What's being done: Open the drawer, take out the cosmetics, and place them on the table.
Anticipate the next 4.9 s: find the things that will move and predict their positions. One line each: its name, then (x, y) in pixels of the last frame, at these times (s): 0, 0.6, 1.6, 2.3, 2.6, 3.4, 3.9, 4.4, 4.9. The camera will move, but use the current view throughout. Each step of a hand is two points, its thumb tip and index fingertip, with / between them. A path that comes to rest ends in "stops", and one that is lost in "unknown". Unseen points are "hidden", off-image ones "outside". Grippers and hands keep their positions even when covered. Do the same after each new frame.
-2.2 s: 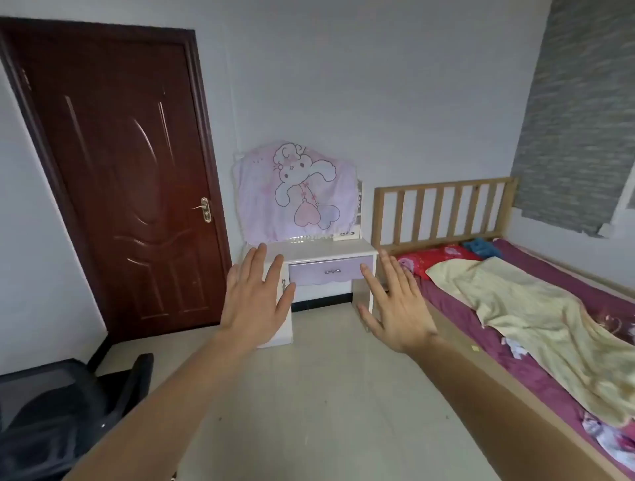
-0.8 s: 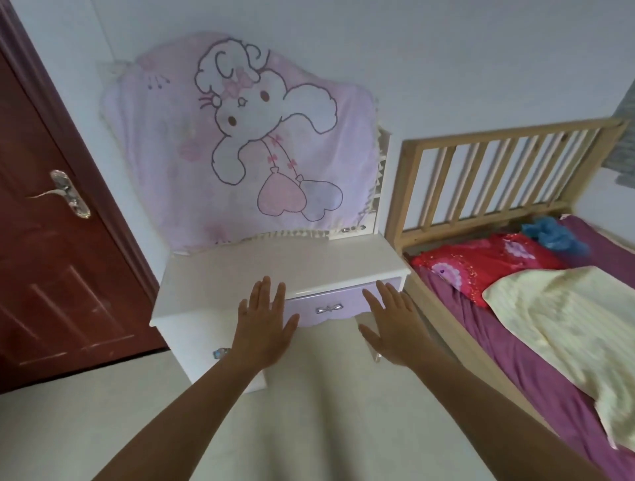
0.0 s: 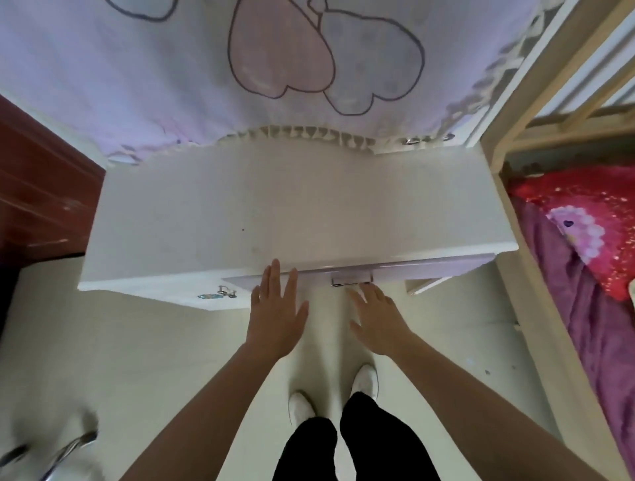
lilac-fronted drawer: (359, 274) (359, 272) (361, 292) (359, 306) stops
tan makeup palette: hidden hidden (274, 318) (274, 318) (274, 318) (279, 313) (277, 315) (266, 305) (191, 229)
white oval bottle with silver cap: hidden hidden (301, 324) (301, 324) (301, 324) (297, 326) (299, 325) (311, 290) (269, 211)
round white powder jar: hidden hidden (314, 317) (314, 317) (314, 317) (310, 314) (309, 315) (321, 287) (274, 222)
left hand: (305, 304)/(291, 273) (304, 310)/(296, 278) (302, 323)/(296, 317) (307, 351)/(301, 345) (287, 329)/(285, 340) (278, 322)/(270, 301) (280, 319)/(272, 303) (256, 305)/(252, 295) (177, 225)/(182, 223)
right hand: (349, 317)/(349, 283) (333, 309)/(342, 288) (358, 346)/(348, 337) (361, 362)/(353, 351) (371, 350)/(365, 349) (293, 337)/(313, 305) (294, 335)/(307, 312) (304, 302)/(320, 287) (251, 206)/(281, 213)

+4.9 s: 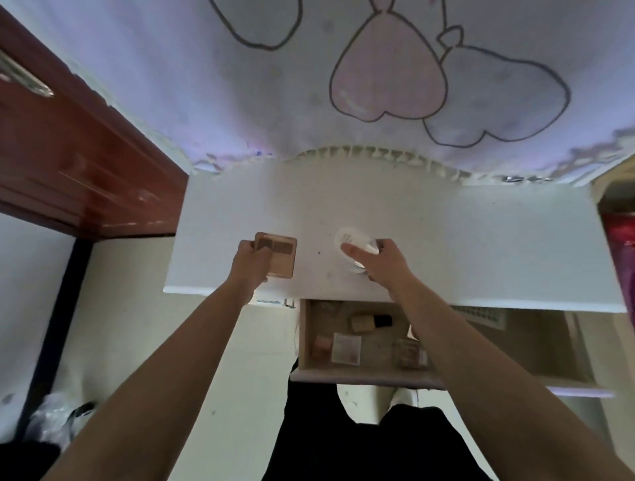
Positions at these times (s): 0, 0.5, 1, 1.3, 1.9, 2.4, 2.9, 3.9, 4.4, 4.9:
tan makeup palette: (276, 255) (238, 203) (240, 198) stops
white oval bottle with silver cap: (354, 245) (280, 189) (278, 172) (300, 191) stops
round white powder jar: (355, 254) (279, 198) (266, 183) stops
beige foundation bottle with black cap: (370, 322) (370, 322) (370, 322) (370, 322) (370, 322) (370, 322) (369, 330) (359, 346) (402, 340) (406, 334)
dark nine-pan eyeshadow palette: (330, 305) (330, 305) (330, 305) (330, 305) (330, 305) (330, 305) (330, 305) (356, 313) (364, 317) (352, 328)
clear pastel eyeshadow palette: (346, 348) (346, 348) (346, 348) (346, 348) (346, 348) (346, 348) (346, 348) (347, 351) (383, 347) (384, 341)
left hand: (267, 253)/(268, 248) (232, 196)/(227, 197) (234, 189)/(221, 193) (231, 195)/(220, 193) (301, 260)/(298, 250) (330, 352)/(331, 332) (332, 340)/(333, 326) (339, 321)/(339, 301) (368, 332)/(354, 305) (356, 330)/(343, 328)
right hand: (341, 243)/(363, 245) (267, 179)/(287, 181) (270, 162)/(282, 174) (295, 186)/(309, 191) (358, 257)/(358, 251) (381, 344)/(380, 320) (373, 341)/(379, 324) (355, 356)/(362, 333) (388, 352)/(401, 339) (393, 350)/(404, 336)

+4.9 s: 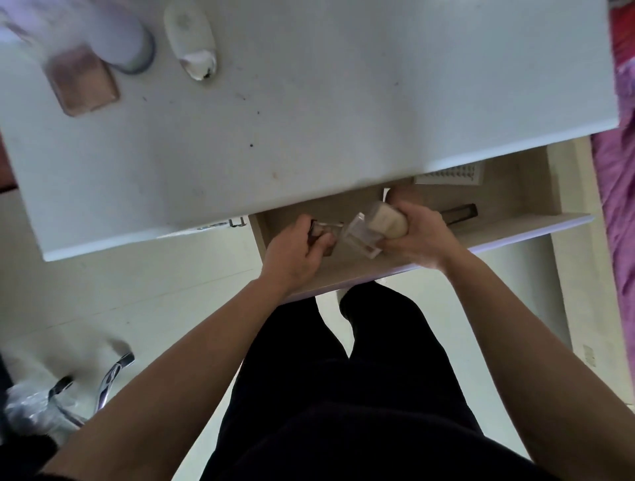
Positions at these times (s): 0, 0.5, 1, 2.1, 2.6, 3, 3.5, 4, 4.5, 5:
beige foundation bottle with black cap: (387, 221) (288, 126) (213, 110) (180, 81) stops
dark nine-pan eyeshadow palette: (323, 232) (179, 152) (135, 135) (127, 136) stops
small pink square blush: hidden hidden (74, 134) (86, 148) stops
clear pastel eyeshadow palette: (362, 235) (261, 144) (197, 129) hidden (173, 128) stops
rounded pink compact: (402, 195) (402, 195) (402, 195) (402, 195) (402, 195) (402, 195) (402, 195) (413, 230) (439, 226) (419, 230)
dark rectangular foundation bottle: (457, 213) (457, 213) (457, 213) (457, 213) (457, 213) (442, 220) (444, 211) (428, 212) (459, 212) (447, 216)
small clear-cased blush: (387, 238) (387, 238) (387, 238) (387, 238) (387, 238) (391, 235) (392, 233) (392, 233) (390, 228) (388, 222)
silver square compact: (386, 203) (386, 203) (386, 203) (386, 203) (386, 203) (386, 203) (394, 202) (402, 200) (407, 212) (395, 230)
left hand: (329, 234)/(312, 236) (165, 145)/(170, 161) (89, 134)/(66, 119) (212, 152)/(195, 110) (388, 237)/(378, 219) (401, 236)/(380, 210) (395, 241)/(393, 180) (390, 242)/(395, 198) (393, 230)/(394, 190) (411, 220)/(382, 219)
right hand: (376, 244)/(385, 224) (257, 146)/(280, 142) (185, 122)/(216, 117) (311, 150)/(311, 129) (454, 231)/(445, 222) (450, 228)/(439, 207) (447, 225)/(447, 206) (419, 227)/(418, 211) (447, 233)/(451, 217) (429, 239)/(427, 221)

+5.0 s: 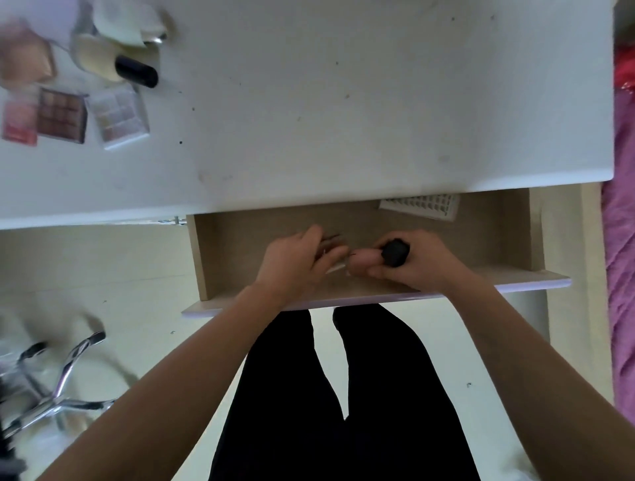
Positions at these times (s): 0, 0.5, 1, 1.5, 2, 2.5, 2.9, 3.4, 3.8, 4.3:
rounded pink compact: (365, 262) (289, 137) (236, 65) (192, 6) stops
dark rectangular foundation bottle: (396, 252) (325, 165) (248, 105) (225, 109) (168, 93) (170, 99) stops
small clear-cased blush: (327, 248) (189, 133) (164, 102) (144, 127) (99, 126) (95, 135) stops
silver square compact: (332, 258) (195, 115) (182, 99) (128, 84) stops
false eyelash tray: (421, 206) (421, 206) (421, 206) (421, 206) (421, 206) (421, 206) (409, 206) (390, 237) (392, 247) (372, 194)
tiny white square case: (357, 265) (357, 265) (357, 265) (357, 265) (357, 265) (357, 265) (357, 265) (338, 252) (318, 237) (282, 210)
left hand: (346, 250)/(320, 243) (186, 113)/(175, 113) (151, 82)/(139, 92) (130, 115)/(123, 114) (80, 111)/(73, 112) (285, 216)/(285, 210) (337, 255)/(313, 201) (371, 267)/(347, 207) (353, 266)/(344, 266) (277, 210)/(286, 199)
right hand: (369, 274)/(373, 254) (286, 126)/(301, 119) (205, 53)/(249, 31) (203, 87)/(237, 54) (155, 75)/(161, 31) (344, 217)/(347, 227) (397, 221)/(425, 186) (403, 254)/(402, 210) (399, 259)/(402, 222) (393, 200)/(403, 185)

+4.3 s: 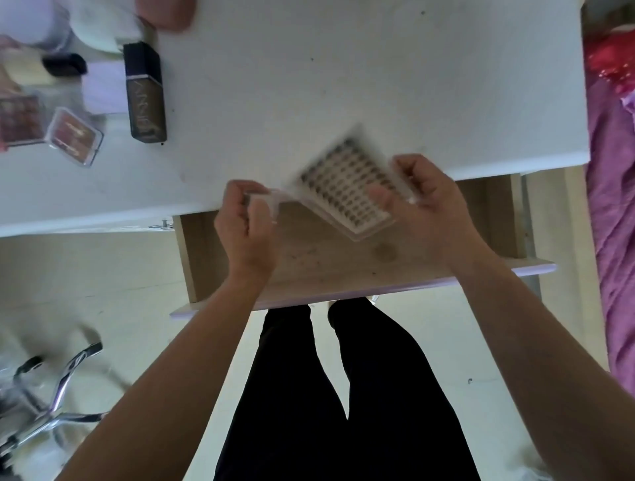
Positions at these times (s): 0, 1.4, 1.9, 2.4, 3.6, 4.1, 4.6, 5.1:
lilac-fronted drawer: (357, 253) (357, 253) (357, 253) (357, 253) (353, 231) (343, 196) stops
false eyelash tray: (350, 184) (115, 73) stops
tiny white square case: (263, 205) (57, 97) (57, 97) (57, 97) (57, 97) (57, 97) (57, 97) hidden
left hand: (257, 204)/(266, 194) (284, 228)/(273, 202) (320, 243)/(293, 205) (328, 247)/(319, 263) (304, 257)/(284, 198) (290, 208)/(260, 171) (287, 209)/(260, 176) (197, 171)/(180, 88)
right hand: (371, 190)/(380, 175) (341, 212)/(355, 192) (353, 239)/(352, 201) (393, 236)/(394, 235) (362, 245)/(395, 192) (370, 200)/(388, 153) (378, 194)/(383, 153) (414, 213)/(477, 150)

